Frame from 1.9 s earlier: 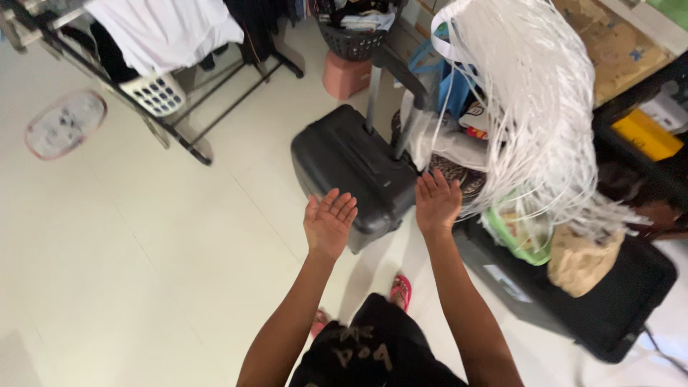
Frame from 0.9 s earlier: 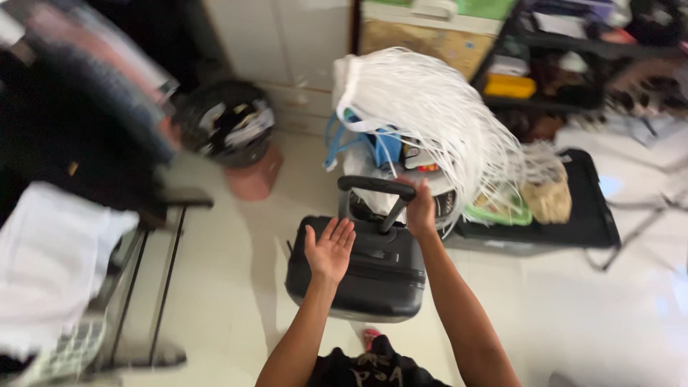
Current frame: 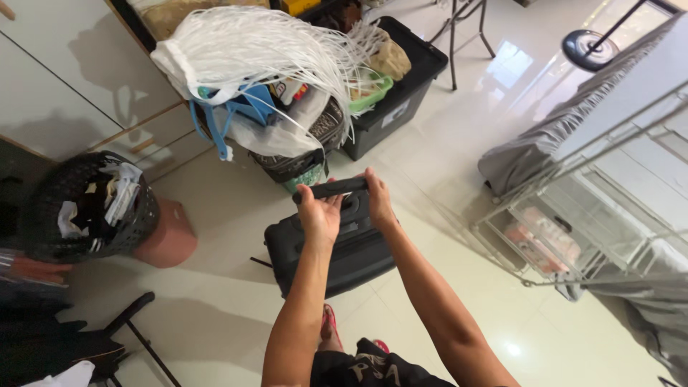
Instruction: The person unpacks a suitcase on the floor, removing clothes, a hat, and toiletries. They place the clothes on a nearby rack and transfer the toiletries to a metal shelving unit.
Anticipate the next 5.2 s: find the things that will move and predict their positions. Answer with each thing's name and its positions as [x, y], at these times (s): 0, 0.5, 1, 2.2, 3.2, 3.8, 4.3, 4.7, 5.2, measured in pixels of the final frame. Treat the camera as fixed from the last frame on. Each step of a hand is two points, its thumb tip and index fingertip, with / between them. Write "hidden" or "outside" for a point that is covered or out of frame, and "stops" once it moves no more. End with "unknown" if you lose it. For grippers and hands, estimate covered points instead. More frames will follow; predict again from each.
black hard-shell suitcase: [333, 253] [332, 290] [365, 310] [441, 285] [475, 260] [477, 288] [462, 298] [447, 325] [435, 326]
left hand: [299, 187]/[321, 183] [359, 198]/[372, 211] [437, 260]/[449, 280] [585, 311]/[557, 328] [591, 313]/[574, 299] outside/[504, 386] outside outside outside
right hand: [371, 171]/[356, 181] [405, 250]/[390, 258] [460, 313]/[442, 309] [541, 331]/[529, 315] [556, 309]/[548, 281] outside/[511, 368] [441, 384]/[434, 377] outside outside

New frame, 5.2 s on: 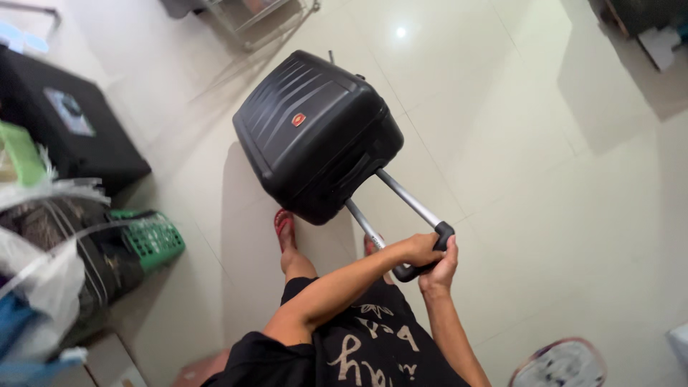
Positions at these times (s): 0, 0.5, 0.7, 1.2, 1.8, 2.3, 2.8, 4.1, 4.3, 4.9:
black hard-shell suitcase: [318, 134] [307, 127] [304, 126] [308, 136] [317, 141] [318, 153] [329, 154] [340, 154] stops
left hand: [442, 255]/[435, 247] [335, 190]/[346, 177] [333, 192]/[345, 176] [347, 198]/[346, 193] [362, 208]/[366, 201] [302, 195]/[308, 176] [312, 163]/[320, 137] [291, 178]/[290, 159] [233, 187]/[231, 173] [191, 177]/[194, 176]
right hand: [456, 241]/[438, 233] [430, 233]/[432, 229] [431, 230]/[434, 227] [443, 258]/[449, 262] [388, 193]/[371, 188] [384, 195]/[374, 200] [394, 202]/[387, 204] [336, 200]/[337, 202] [310, 196]/[311, 197] [243, 208]/[256, 212]

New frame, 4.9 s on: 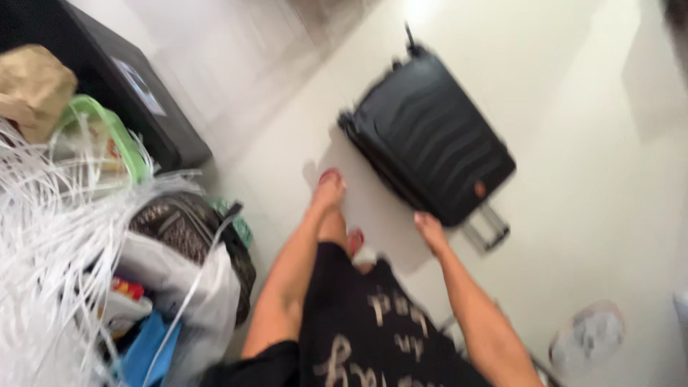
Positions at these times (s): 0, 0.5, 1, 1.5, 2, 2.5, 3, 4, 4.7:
black hard-shell suitcase: [430, 140] [430, 140] [430, 140] [435, 137] [441, 138] [420, 155] [406, 146] [415, 137] [411, 137]
left hand: [347, 178]/[341, 175] [320, 139]/[324, 133] [344, 107]/[352, 99] [352, 117]/[353, 116] [371, 182]/[373, 179] [362, 161]/[385, 161] [354, 160]/[380, 159] [380, 189]/[402, 183] [404, 201]/[423, 194]
right hand: [413, 212]/[414, 214] [370, 154]/[378, 147] [346, 130]/[351, 111] [349, 123]/[349, 114] [347, 121]/[347, 110] [351, 169]/[357, 170] [343, 170]/[340, 174] [438, 251]/[436, 251] [460, 238]/[459, 238]

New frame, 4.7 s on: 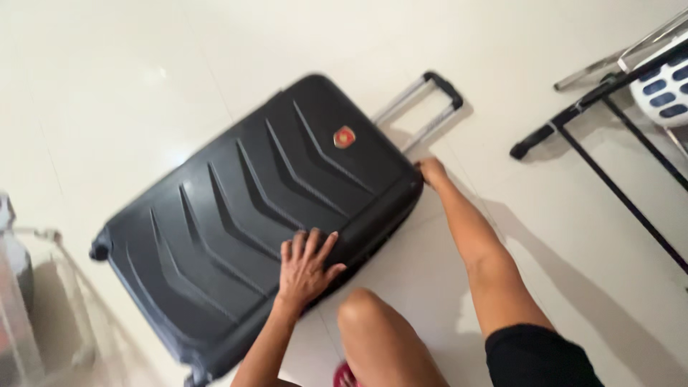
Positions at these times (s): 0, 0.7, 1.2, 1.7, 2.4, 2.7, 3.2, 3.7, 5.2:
black hard-shell suitcase: [258, 226] [254, 218] [261, 213] [268, 212] [260, 213] [259, 218] [262, 213] [258, 218] [227, 205]
left hand: [345, 268]/[335, 232] [411, 191]/[403, 152] [412, 187]/[403, 151] [414, 184]/[405, 150] [338, 96]/[308, 80] [336, 98]/[305, 81] [346, 187]/[336, 159] [311, 280]/[312, 260] [175, 206]/[170, 185]
right hand: [411, 165]/[410, 166] [394, 149]/[399, 156] [321, 83]/[316, 85] [323, 97]/[322, 92] [297, 93]/[299, 91] [265, 108]/[267, 108] [366, 248]/[335, 243] [343, 257]/[327, 264] [313, 250]/[295, 213]

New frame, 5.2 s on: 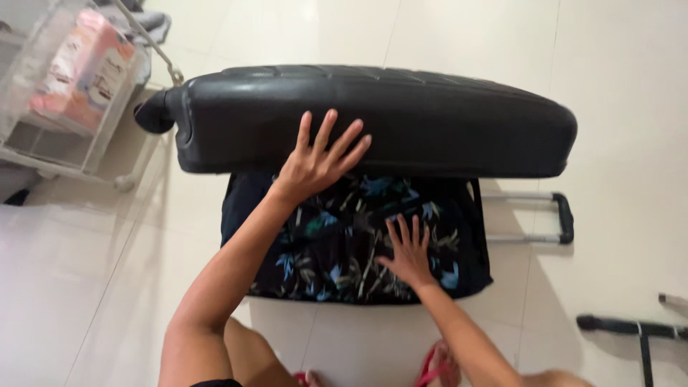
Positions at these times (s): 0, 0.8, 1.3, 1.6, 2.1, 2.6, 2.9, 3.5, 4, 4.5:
black hard-shell suitcase: [365, 177] [368, 122] [370, 111] [363, 121] [355, 133] [362, 146] stops
left hand: [351, 152]/[369, 136] outside outside unknown
right hand: [377, 260]/[390, 221] [387, 228]/[391, 198] [392, 218]/[395, 196] [382, 241]/[394, 204] [387, 212]/[392, 202] [377, 235]/[391, 199] [376, 241]/[393, 201] [372, 250]/[388, 219] [376, 271]/[389, 244] [374, 270]/[389, 245]

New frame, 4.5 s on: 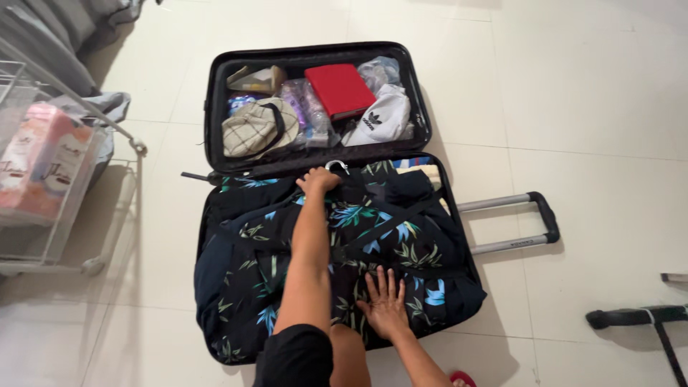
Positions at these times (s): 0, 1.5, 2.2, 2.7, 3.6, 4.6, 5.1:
dark floral clothes on hangers: [339, 263] [342, 286] [312, 273] [315, 258] [319, 263] [321, 264] [314, 255]
left hand: [340, 181]/[322, 172] [356, 313]/[331, 307] [274, 228]/[260, 253] [290, 135]/[284, 149] [290, 131]/[284, 137] [292, 141]/[287, 148] [294, 146]/[288, 153]
right hand: [358, 304]/[368, 273] [433, 374]/[402, 355] [412, 257]/[411, 249] [343, 239]/[341, 224] [361, 237]/[373, 238] [343, 248]/[352, 243] [359, 240]/[358, 234]

